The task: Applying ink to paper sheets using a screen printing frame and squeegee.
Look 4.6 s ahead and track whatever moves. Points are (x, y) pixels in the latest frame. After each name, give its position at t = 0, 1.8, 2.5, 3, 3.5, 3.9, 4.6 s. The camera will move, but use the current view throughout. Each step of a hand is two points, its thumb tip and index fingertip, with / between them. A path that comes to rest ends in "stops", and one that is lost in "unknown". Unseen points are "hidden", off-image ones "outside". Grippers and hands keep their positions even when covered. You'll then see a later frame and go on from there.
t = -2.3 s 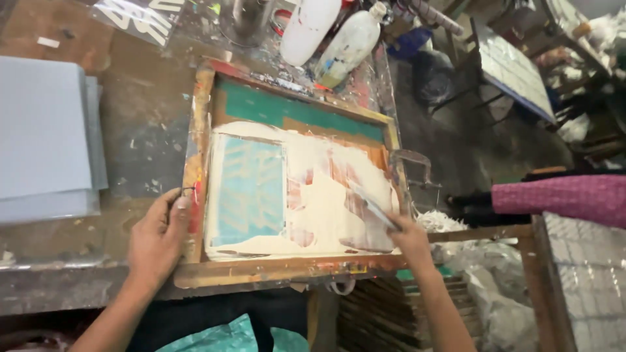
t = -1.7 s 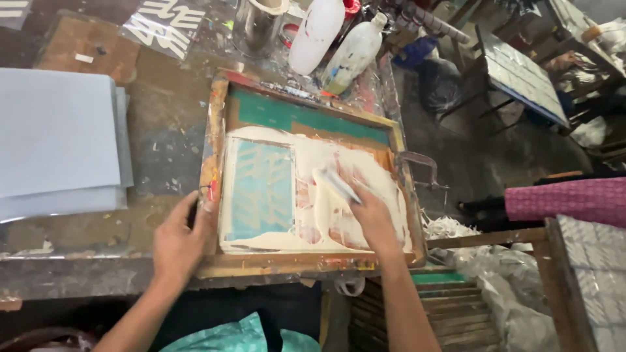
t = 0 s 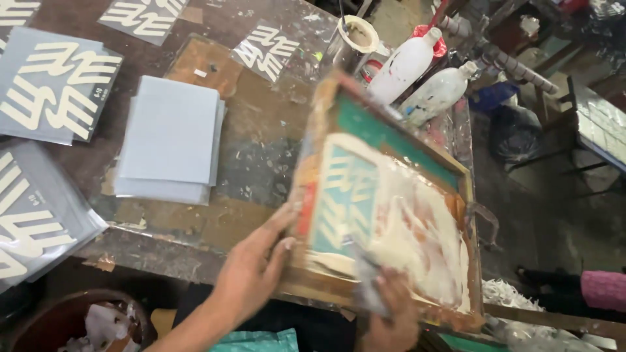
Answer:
wooden screen printing frame: (386, 210) hidden hidden hidden (423, 210) (371, 201) (366, 204)
metal squeegee: (366, 277) hidden hidden hidden (478, 295) (329, 268) (310, 253)
translucent sheet: hidden hidden (202, 148) (326, 170) (323, 198) stops
left hand: (289, 242)/(292, 209) outside (198, 208)/(209, 177) (351, 241)/(346, 199) (334, 256)/(333, 214) (276, 219)/(258, 196) (284, 277)/(294, 250)

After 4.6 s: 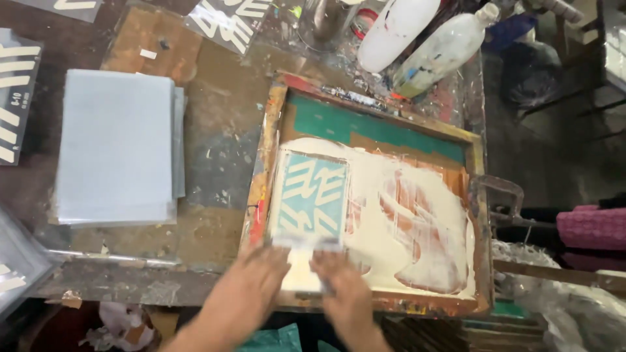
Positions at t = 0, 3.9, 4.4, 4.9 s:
wooden screen printing frame: (370, 200) (436, 209) (370, 208) (375, 185)
metal squeegee: (305, 262) (501, 330) (318, 271) (309, 211)
left hand: (275, 292)/(285, 261) (320, 302)/(320, 244) (264, 230)/(248, 209) (282, 242)/(293, 216)
right hand: (318, 286)/(313, 261) (463, 320)/(481, 303) (345, 286)/(341, 276) (330, 240)/(318, 215)

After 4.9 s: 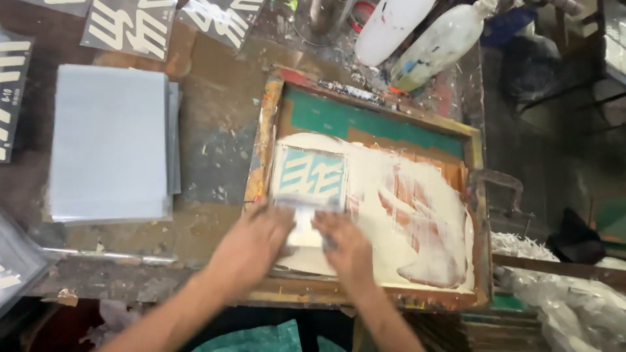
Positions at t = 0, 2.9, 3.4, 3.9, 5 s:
wooden screen printing frame: (370, 194) hidden hidden (441, 200) (361, 199)
metal squeegee: (306, 220) hidden hidden (505, 297) (300, 274)
translucent sheet: hidden (167, 166) (315, 170) (315, 202) hidden
left hand: (281, 251)/(291, 225) (181, 236)/(192, 205) (350, 245)/(339, 200) (330, 284)/(330, 237) (274, 304)/(280, 272)

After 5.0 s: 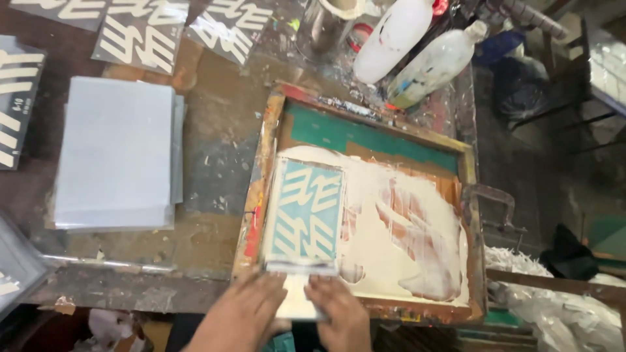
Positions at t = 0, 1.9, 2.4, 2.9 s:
wooden screen printing frame: (364, 207) hidden hidden (458, 214)
metal squeegee: (299, 286) hidden hidden (536, 297)
translucent sheet: hidden (104, 164) (300, 167) (304, 218)
left hand: (271, 317)/(278, 284) (141, 241)/(146, 207) (335, 243)/(327, 200) (331, 336)/(329, 280)

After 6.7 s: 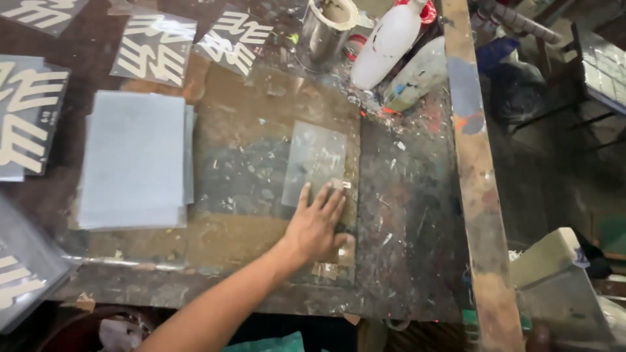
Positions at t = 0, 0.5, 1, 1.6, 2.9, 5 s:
wooden screen printing frame: hidden (427, 192) (347, 198) (341, 199) (371, 193) hidden
metal squeegee: hidden (510, 277) (387, 192) (399, 232) (315, 232) hidden
translucent sheet: (315, 164) (315, 206) stops
left hand: (347, 240)/(339, 197) (335, 288)/(330, 239) (244, 214)/(242, 198) (251, 215)/(239, 198) (289, 259)/(296, 233) (173, 236)/(165, 203)

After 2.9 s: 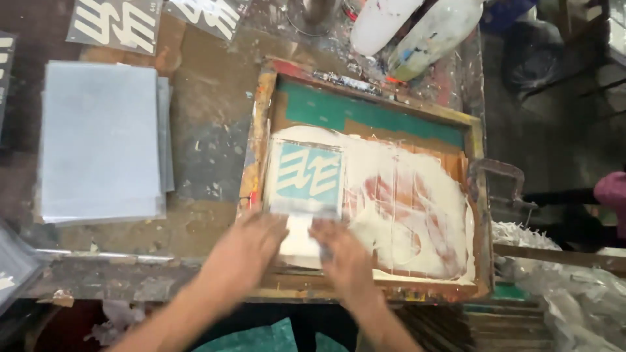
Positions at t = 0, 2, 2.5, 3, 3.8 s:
wooden screen printing frame: (367, 186) hidden hidden hidden (351, 200)
metal squeegee: (303, 227) hidden hidden hidden (297, 170)
translucent sheet: hidden (89, 166) (296, 146) (287, 201) hidden
left hand: (274, 255)/(283, 228) (142, 233)/(130, 198) (335, 226)/(327, 181) (313, 314)/(312, 256) (285, 191)/(281, 165)

